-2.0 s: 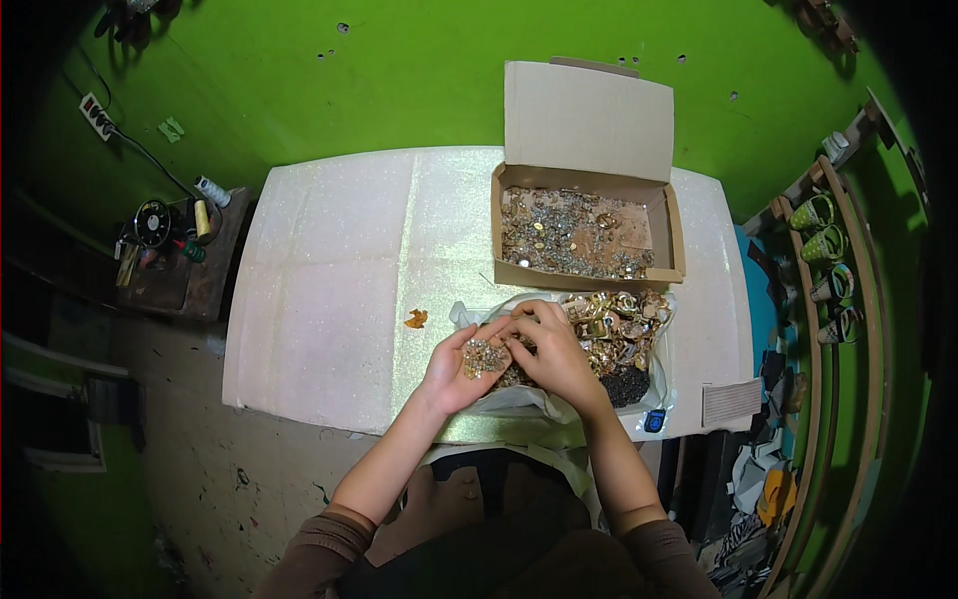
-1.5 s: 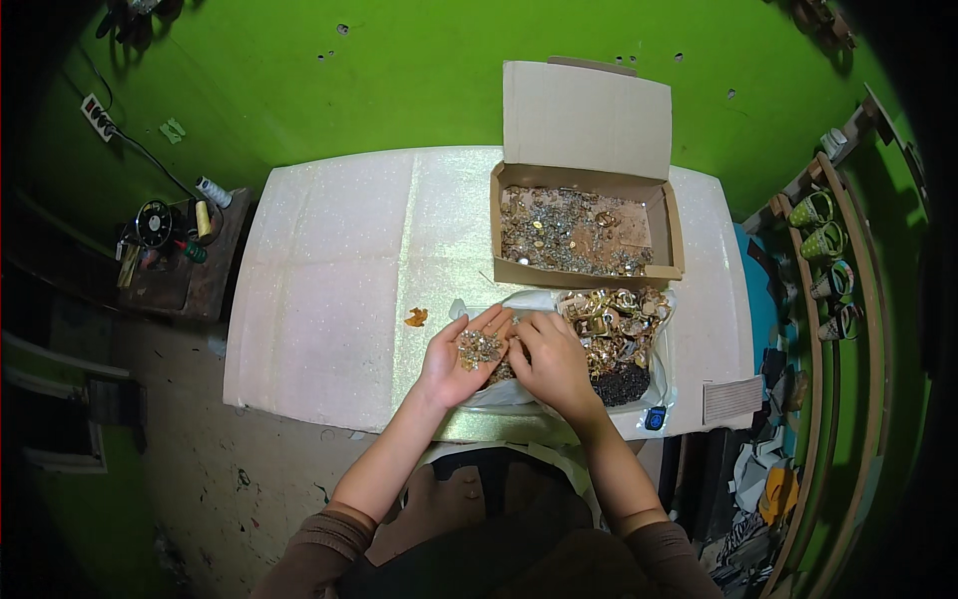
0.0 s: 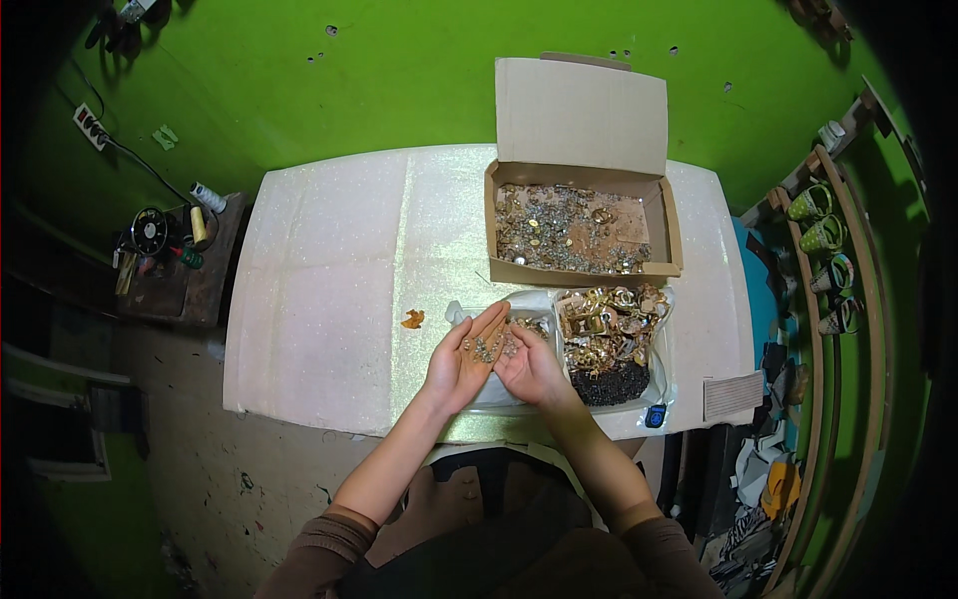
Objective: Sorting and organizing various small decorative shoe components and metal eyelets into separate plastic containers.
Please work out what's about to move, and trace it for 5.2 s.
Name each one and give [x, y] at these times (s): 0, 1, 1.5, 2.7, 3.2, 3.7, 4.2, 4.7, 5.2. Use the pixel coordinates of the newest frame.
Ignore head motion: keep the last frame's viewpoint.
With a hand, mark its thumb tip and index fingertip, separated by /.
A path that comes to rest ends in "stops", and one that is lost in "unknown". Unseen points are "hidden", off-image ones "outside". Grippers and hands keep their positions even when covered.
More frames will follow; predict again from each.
handful of small metal eyelets: [489, 347] [514, 348] [512, 360] hidden hidden hidden hidden hidden hidden
left hand: [468, 317]/[500, 305] [491, 318]/[503, 306] [508, 362]/[513, 338] [494, 372]/[496, 365] [492, 374]/[492, 368] [505, 424]/[500, 413] [515, 325]/[514, 303] [508, 350]/[517, 337] [472, 300]/[472, 287]
right hand: [515, 323]/[498, 321] [514, 328]/[501, 325] [532, 351]/[520, 336] [515, 406]/[514, 398] [530, 367]/[527, 358] [559, 355]/[554, 347] [595, 311]/[585, 296] [617, 321]/[613, 308] [516, 313]/[513, 312]

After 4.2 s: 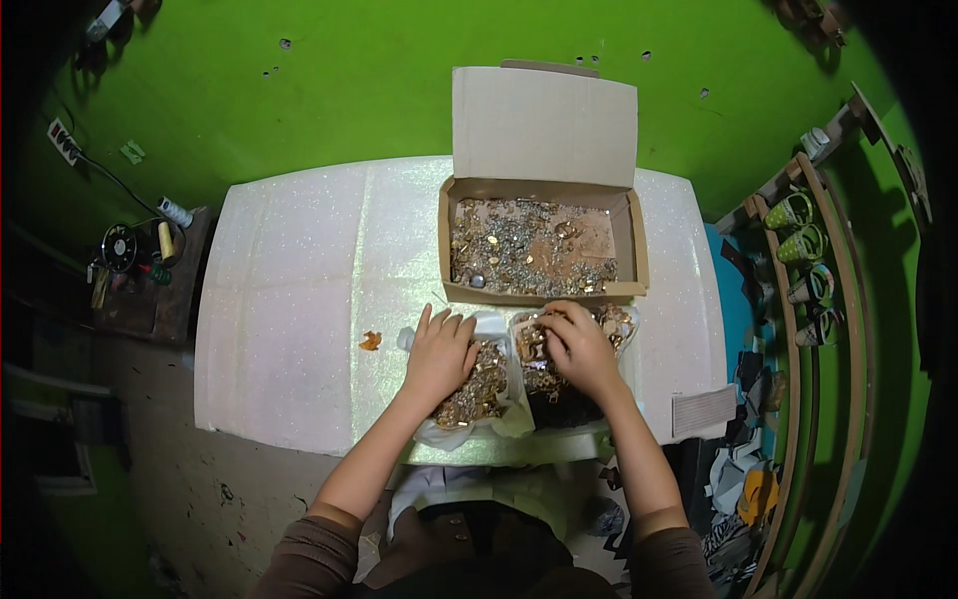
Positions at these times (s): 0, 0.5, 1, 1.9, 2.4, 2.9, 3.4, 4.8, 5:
left hand: [473, 349]/[472, 327] [465, 375]/[475, 361] [428, 325]/[428, 312] [421, 320]/[421, 314] [441, 332]/[444, 325] [497, 353]/[506, 332] [466, 370]/[481, 352] [589, 371]/[594, 347] [595, 382]/[599, 359]
right hand: [553, 337]/[543, 322] [576, 346]/[573, 333] [473, 338]/[469, 336] [461, 313]/[467, 313] [472, 371]/[461, 364] [619, 351]/[621, 328] [624, 379]/[623, 357] [591, 335]/[569, 326] [586, 336]/[579, 332]

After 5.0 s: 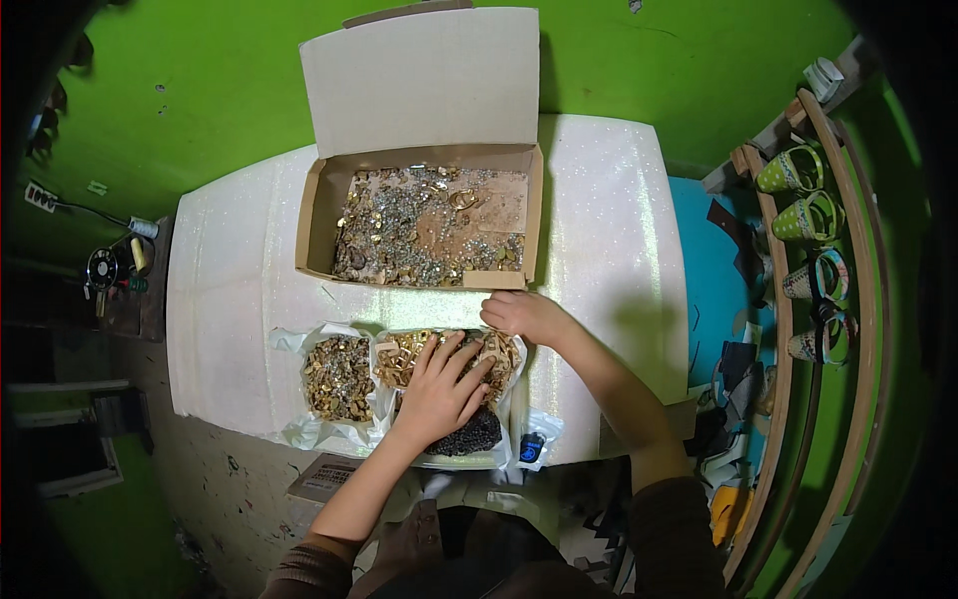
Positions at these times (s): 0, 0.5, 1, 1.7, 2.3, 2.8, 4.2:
open cardboard shoebox: [425, 190] [425, 190] [425, 190] [423, 185] [410, 222] [417, 229] [417, 229]
left hand: [482, 387]/[489, 360] [431, 388]/[437, 363] [314, 383]/[316, 367] [365, 291]/[363, 285] [361, 326]/[356, 325] [381, 285]/[382, 272] [375, 282]/[378, 272]
right hand: [501, 322]/[493, 317] [482, 342]/[483, 337] [346, 408]/[339, 400] [484, 287]/[485, 283] [485, 311]/[487, 308] [448, 308]/[412, 293] [433, 315]/[424, 311]

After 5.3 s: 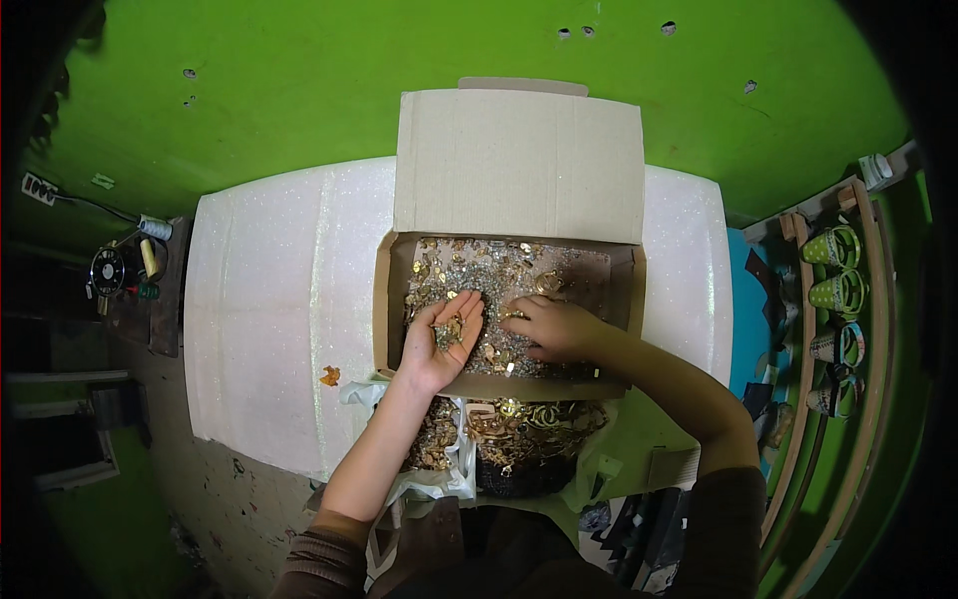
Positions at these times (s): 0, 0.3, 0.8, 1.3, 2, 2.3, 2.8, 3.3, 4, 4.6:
handful of gold and silver eyelets: [448, 331] [453, 332] [453, 334] [452, 333] [472, 336] [470, 328] [477, 329] [484, 337] [430, 448] [374, 441]
left hand: [442, 302]/[468, 292] [447, 302]/[474, 294] [448, 303]/[475, 296] [447, 302]/[474, 295] [464, 302]/[483, 300] [462, 298]/[482, 292] [470, 301]/[492, 296] [474, 305]/[497, 305] [414, 422]/[432, 401] [360, 420]/[380, 398]
right hand: [529, 349]/[504, 326] [543, 369]/[514, 347] [537, 368]/[521, 348] [533, 346]/[524, 340] [475, 328]/[467, 314] [553, 334]/[538, 317] [563, 360]/[551, 356] [524, 333]/[503, 314] [482, 467]/[476, 454] [425, 478]/[423, 465]

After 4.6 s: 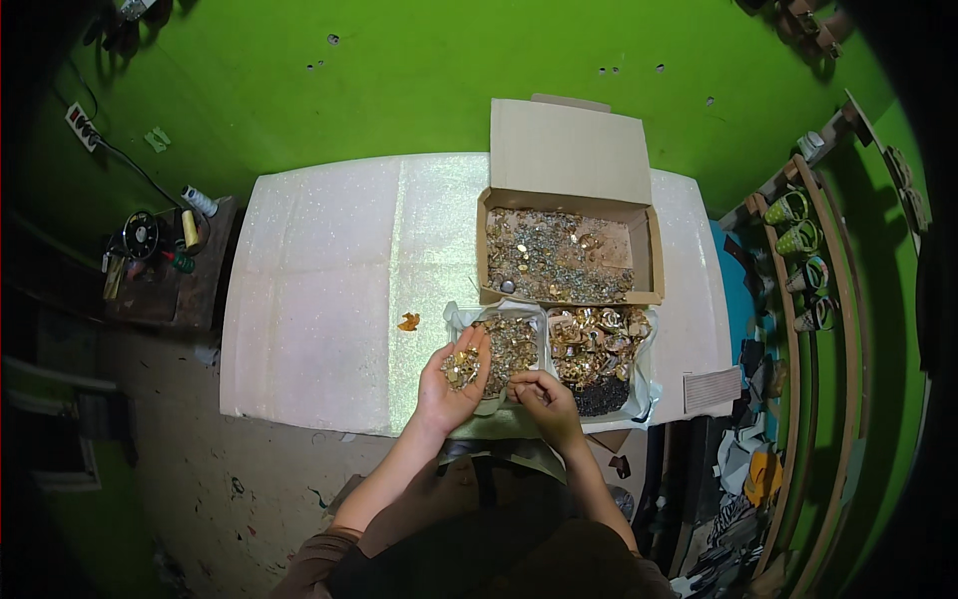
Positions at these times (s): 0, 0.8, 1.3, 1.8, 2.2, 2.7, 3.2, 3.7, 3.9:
handful of gold and silver eyelets: [461, 367] [484, 382] [476, 386] [475, 386] [475, 389] [485, 386] [480, 378] [444, 368] [455, 370]
small gold metal stud: hidden hidden hidden hidden hidden [503, 376] [517, 356] [531, 343] [527, 344]
left hand: [450, 344]/[468, 325] [471, 359]/[489, 339] [462, 362]/[482, 340] [465, 362]/[485, 342] [464, 365]/[482, 343] [471, 364]/[488, 343] [465, 356]/[482, 335] [430, 349]/[446, 328] [440, 350]/[455, 329]
right hand: [517, 388]/[512, 380] [535, 382]/[529, 373] [507, 393]/[503, 378] [495, 397]/[497, 384] [497, 391]/[501, 376] [503, 382]/[507, 371] [524, 353]/[507, 347] [537, 343]/[528, 335] [535, 345]/[527, 338]

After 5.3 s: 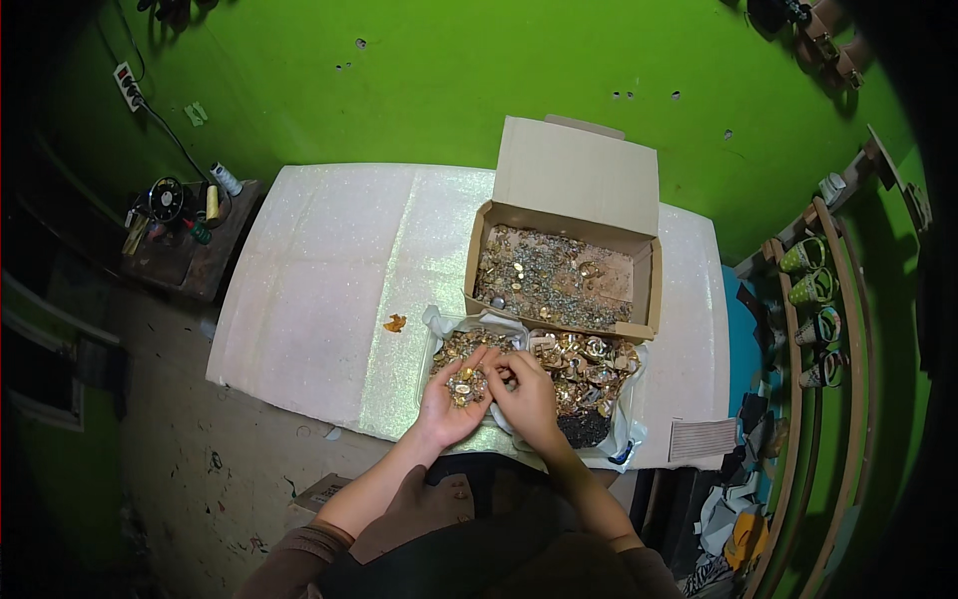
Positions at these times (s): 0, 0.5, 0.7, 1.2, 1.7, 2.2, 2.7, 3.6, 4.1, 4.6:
small gold metal stud: hidden hidden hidden [486, 370] [498, 365] [512, 368] [489, 356] hidden hidden hidden
left hand: [459, 361]/[484, 345] [460, 362]/[485, 347] [458, 361]/[483, 347] [454, 362]/[478, 347] [453, 363]/[476, 347] [446, 357]/[471, 341] [442, 356]/[468, 337] [446, 352]/[469, 333] [453, 355]/[480, 339] [444, 353]/[468, 334]
right hand: [489, 371]/[494, 365] [490, 375]/[494, 368] [490, 376]/[494, 369] [490, 374]/[485, 366] [506, 369]/[489, 356] [525, 367]/[501, 347] [500, 358]/[494, 345] [502, 368]/[496, 358] [468, 391]/[461, 376] [505, 355]/[508, 348]

